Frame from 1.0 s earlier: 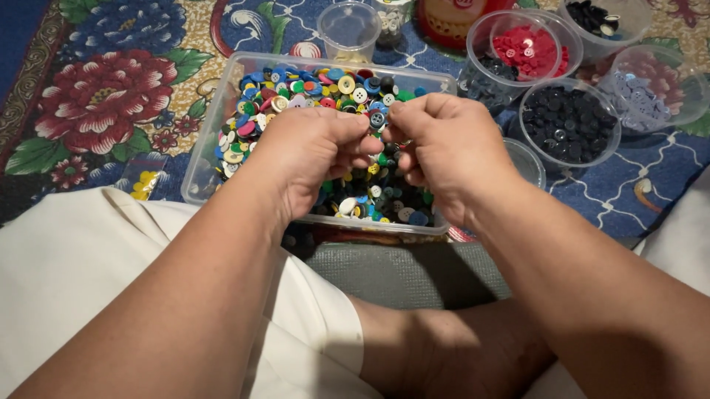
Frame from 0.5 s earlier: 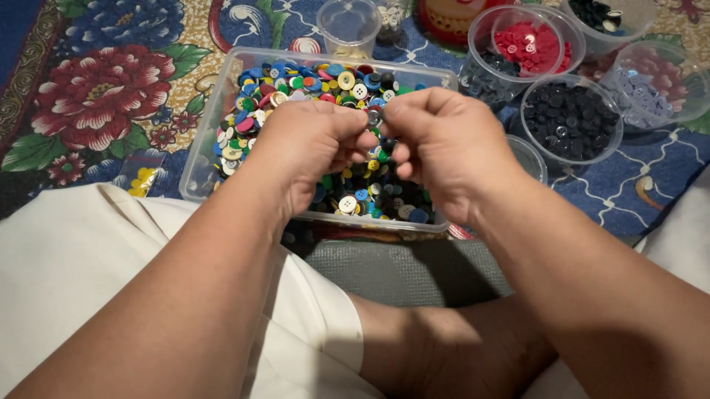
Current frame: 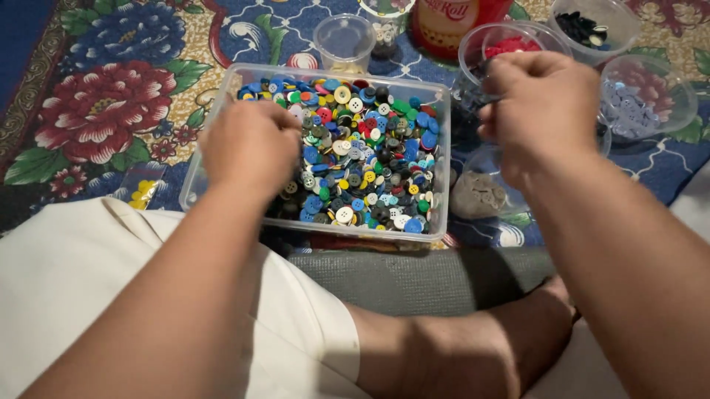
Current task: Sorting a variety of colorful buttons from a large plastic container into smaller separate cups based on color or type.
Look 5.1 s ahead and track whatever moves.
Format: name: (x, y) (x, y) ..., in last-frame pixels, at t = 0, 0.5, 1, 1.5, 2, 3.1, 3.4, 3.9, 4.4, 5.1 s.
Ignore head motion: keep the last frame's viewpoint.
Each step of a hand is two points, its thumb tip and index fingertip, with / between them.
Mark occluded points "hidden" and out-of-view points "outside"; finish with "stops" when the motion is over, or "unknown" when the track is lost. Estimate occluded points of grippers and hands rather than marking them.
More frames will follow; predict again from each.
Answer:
left hand: (286, 132)/(293, 128) (316, 140)/(307, 132) (345, 201)/(335, 209) (356, 210)/(346, 216) (309, 173)/(328, 170) (350, 147)/(358, 142) (349, 155)/(347, 145) (387, 136)/(398, 133) (387, 155)/(416, 137) (346, 161)/(349, 166)
right hand: (496, 62)/(492, 63) (438, 93)/(433, 78) (355, 218)/(359, 230) (362, 212)/(358, 202) (382, 157)/(372, 128) (376, 186)/(355, 172) (369, 200)/(350, 196) (370, 216)/(370, 221) (354, 223)/(362, 231) (353, 219)/(370, 230)

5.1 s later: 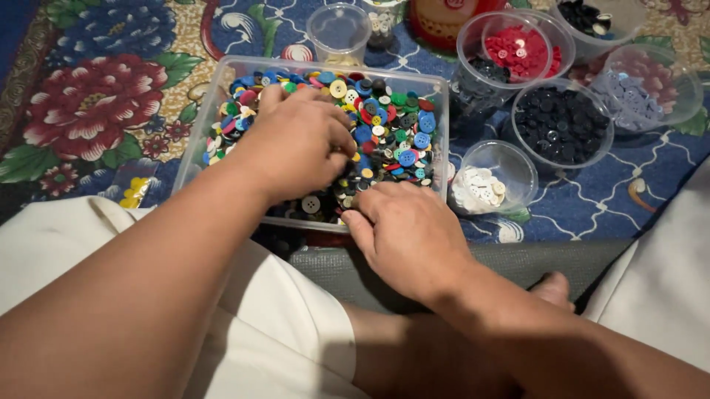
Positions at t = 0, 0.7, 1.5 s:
clear plastic tub of mixed buttons: (317, 146) (319, 147) (282, 156)
left hand: (341, 155)/(345, 160) (221, 130)/(230, 132) (176, 172)/(164, 156)
right hand: (348, 213)/(365, 224) (351, 238)/(350, 225) (324, 247)/(324, 245)

